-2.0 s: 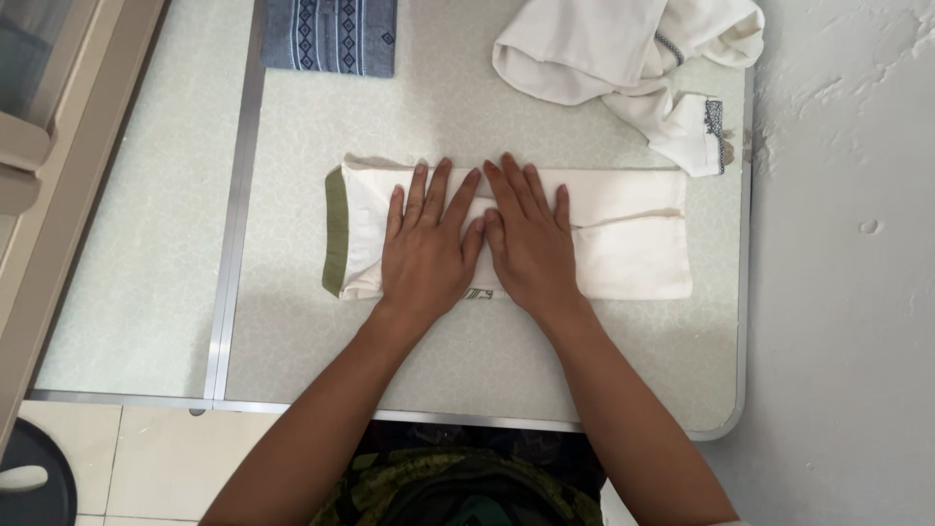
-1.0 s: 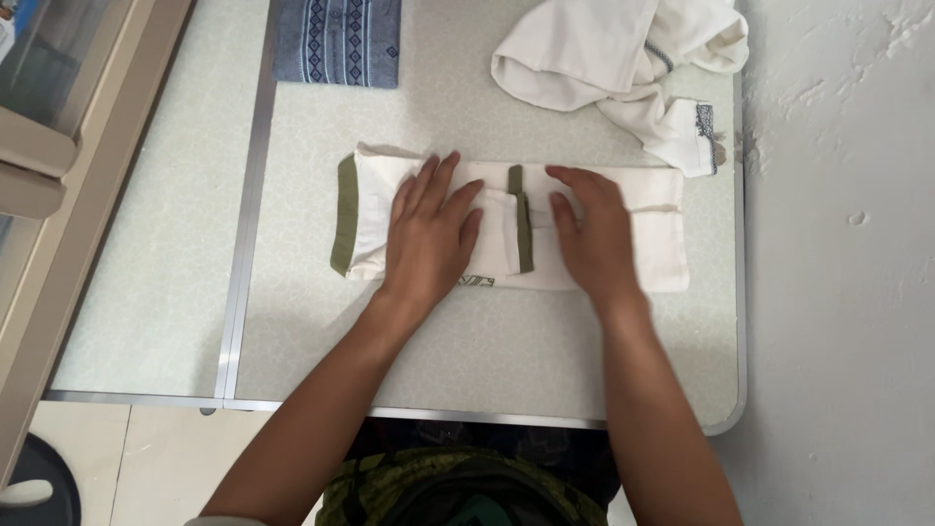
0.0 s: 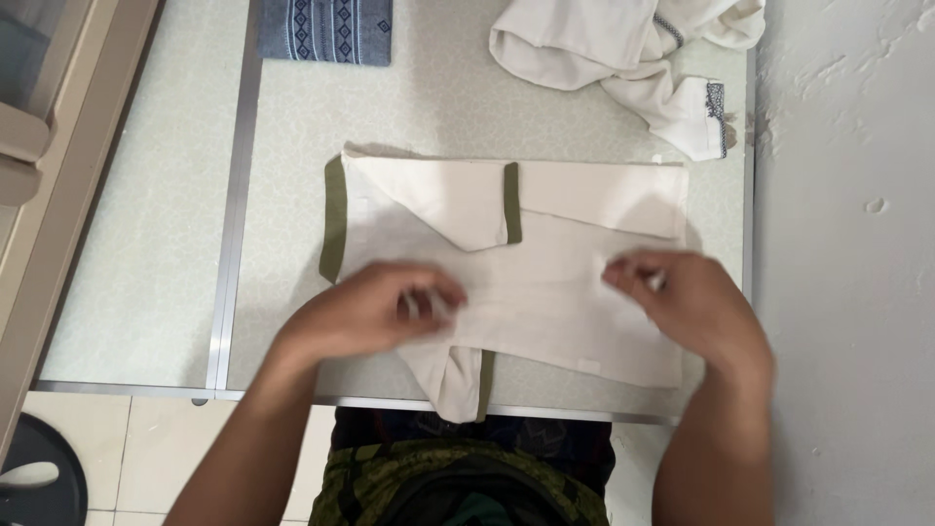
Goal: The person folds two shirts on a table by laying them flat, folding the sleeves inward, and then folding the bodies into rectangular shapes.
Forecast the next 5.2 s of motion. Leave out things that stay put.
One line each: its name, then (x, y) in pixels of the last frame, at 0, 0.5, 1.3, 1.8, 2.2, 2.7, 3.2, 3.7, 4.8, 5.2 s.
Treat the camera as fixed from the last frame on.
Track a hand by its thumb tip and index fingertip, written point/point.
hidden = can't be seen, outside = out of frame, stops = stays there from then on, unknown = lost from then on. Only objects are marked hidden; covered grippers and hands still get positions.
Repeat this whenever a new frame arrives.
left hand: (450, 326)/(466, 301) (459, 199)/(464, 172) (383, 243)/(375, 221) (399, 247)/(398, 218) (393, 229)/(396, 223) (382, 239)/(390, 232) (388, 226)/(394, 209) (595, 260)/(621, 244) (402, 162)/(411, 144) (400, 152)/(392, 153)
right hand: (604, 274)/(618, 277) (602, 225)/(606, 209) (604, 227)/(612, 208) (610, 223)/(612, 209) (609, 224)/(610, 213) (612, 229)/(615, 215) (607, 236)/(608, 221) (340, 210)/(286, 183) (588, 179)/(581, 171) (613, 179)/(626, 173)

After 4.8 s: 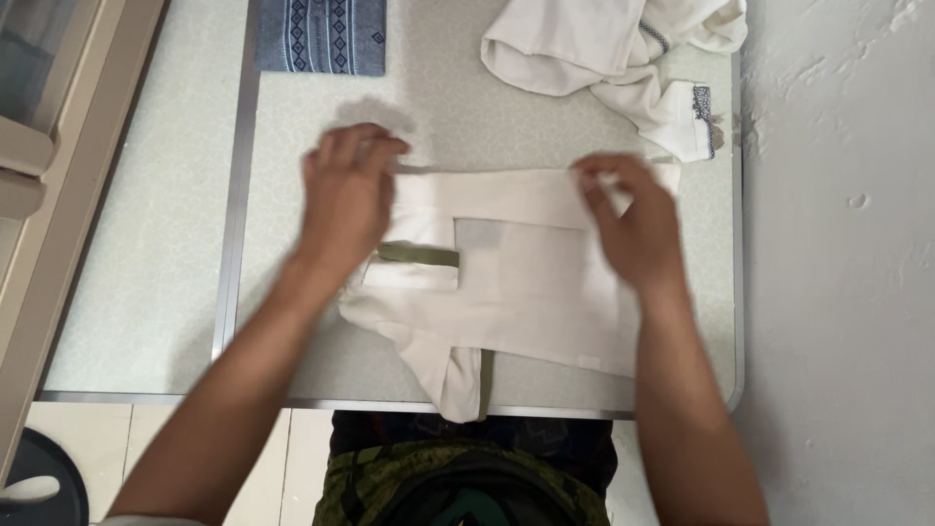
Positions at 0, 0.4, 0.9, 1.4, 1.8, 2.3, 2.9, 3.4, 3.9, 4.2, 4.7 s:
left hand: (398, 172)/(407, 154) (397, 162)/(389, 163) (463, 216)/(465, 203) (464, 215)/(466, 198) (495, 222)/(504, 191) (495, 223)/(506, 193) (421, 202)/(427, 185) (433, 239)/(428, 179) (383, 188)/(392, 182) (366, 169)/(362, 168) (359, 173)/(350, 166)
right hand: (580, 185)/(573, 177) (606, 184)/(620, 178) (593, 237)/(607, 221) (594, 240)/(606, 234) (503, 216)/(508, 175) (619, 205)/(633, 171) (551, 207)/(570, 169) (521, 212)/(546, 159) (423, 293)/(418, 278) (504, 215)/(516, 190) (499, 204)/(515, 172)

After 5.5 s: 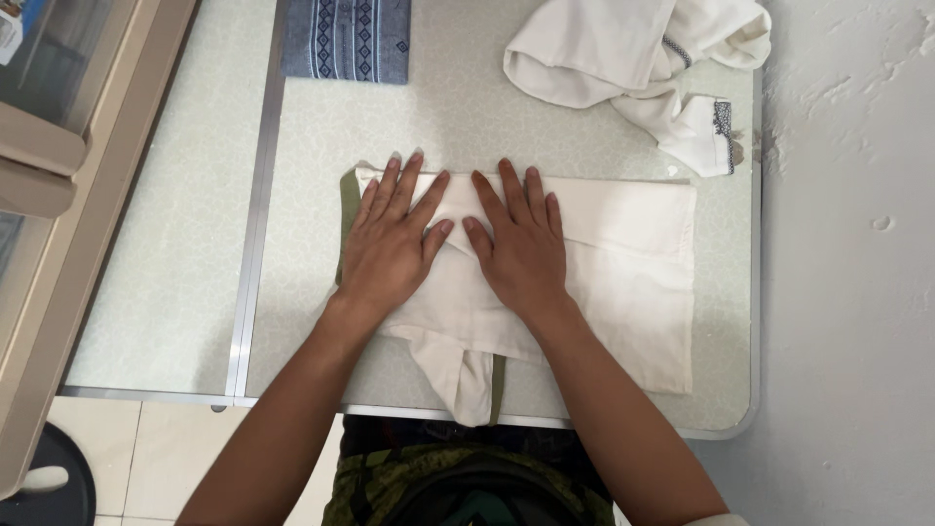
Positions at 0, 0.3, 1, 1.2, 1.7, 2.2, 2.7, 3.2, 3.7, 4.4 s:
cream shirt with olive green collar and cuffs: (516, 275) (517, 273) (519, 271) (518, 270) (520, 267) (520, 267) (526, 272) (519, 271) (524, 255) (527, 232)
left hand: (451, 225)/(443, 177) (455, 215)/(454, 171) (484, 228)/(464, 169) (484, 229)/(464, 167) (482, 227)/(463, 165) (461, 238)/(462, 208) (448, 387)/(464, 371) (485, 366)/(454, 307) (414, 295)/(422, 243) (417, 191)/(408, 145)
right hand: (466, 222)/(477, 176) (468, 212)/(472, 180) (501, 211)/(526, 160) (534, 210)/(552, 166) (624, 206)/(646, 165) (624, 206)/(641, 168) (501, 369)/(510, 347) (521, 356)/(513, 338) (658, 333)/(642, 309) (683, 226)/(691, 228)

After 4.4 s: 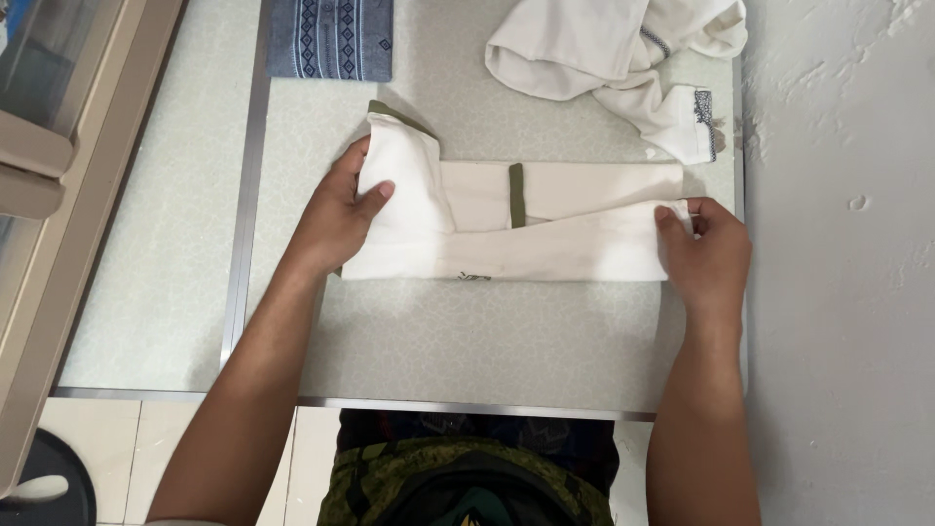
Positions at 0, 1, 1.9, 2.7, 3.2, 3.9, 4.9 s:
left hand: (393, 183)/(383, 138) (426, 199)/(427, 153) (499, 245)/(493, 191) (400, 143)/(373, 130) (424, 213)/(454, 154) (375, 255)/(394, 232) (384, 254)/(385, 232)
right hand: (663, 212)/(672, 215) (654, 209)/(679, 187) (595, 229)/(632, 186) (446, 234)/(438, 212) (508, 161)/(473, 174) (499, 198)/(512, 182) (453, 185)/(462, 172)

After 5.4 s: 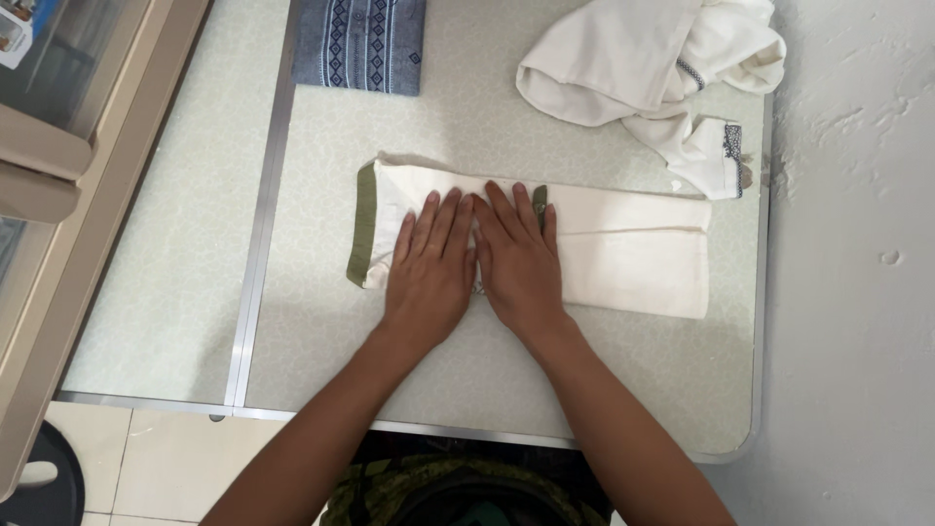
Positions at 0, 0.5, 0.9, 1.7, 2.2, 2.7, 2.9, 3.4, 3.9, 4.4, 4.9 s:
cream shirt with olive green collar and cuffs: (529, 243) (527, 238) (527, 233) (531, 227) (542, 234) (582, 226) (569, 221) (521, 219) (480, 222) (475, 215) (484, 222)
left hand: (472, 248)/(465, 198) (468, 230)/(471, 188) (484, 228)/(483, 178) (494, 219)/(481, 176) (565, 257)/(558, 196) (617, 244)/(620, 185) (657, 218)/(638, 170) (540, 198)/(534, 169) (430, 175)/(438, 183) (415, 161)/(402, 124) (488, 208)/(492, 170)
right hand: (476, 233)/(474, 197) (491, 225)/(496, 183) (490, 222)/(494, 181) (596, 211)/(609, 180) (689, 235)/(706, 237) (738, 220)/(789, 189) (696, 213)/(741, 163) (591, 174)/(585, 168) (496, 170)/(501, 166) (507, 174)/(517, 143) (490, 235)/(492, 203)

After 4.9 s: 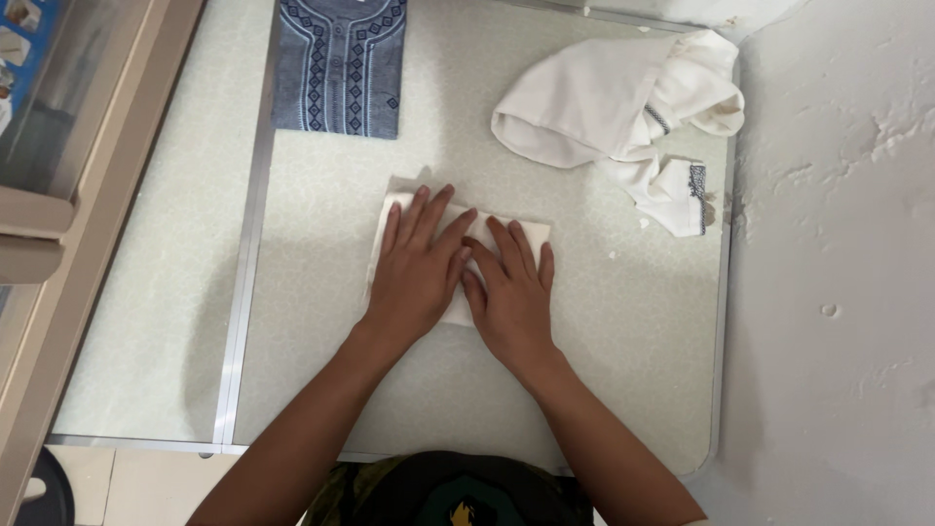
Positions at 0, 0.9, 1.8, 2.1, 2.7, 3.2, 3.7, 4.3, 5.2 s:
cream shirt with olive green collar and cuffs: (462, 263) (458, 245) (459, 244) (460, 244) (452, 246) (451, 246) (454, 248) (458, 248) (459, 261)
left hand: (466, 251)/(469, 214) (551, 190)/(530, 184) (552, 183)/(532, 181) (502, 209)/(528, 177) (446, 232)/(439, 190) (451, 243)/(436, 189) (400, 230)/(414, 193) (365, 222)/(388, 210) (426, 256)/(421, 208)
right hand: (468, 276)/(469, 244) (528, 271)/(548, 270) (533, 275)/(551, 268) (532, 232)/(540, 200) (454, 233)/(475, 188) (450, 235)/(472, 188) (453, 234)/(474, 184) (421, 310)/(417, 296) (535, 215)/(502, 201)

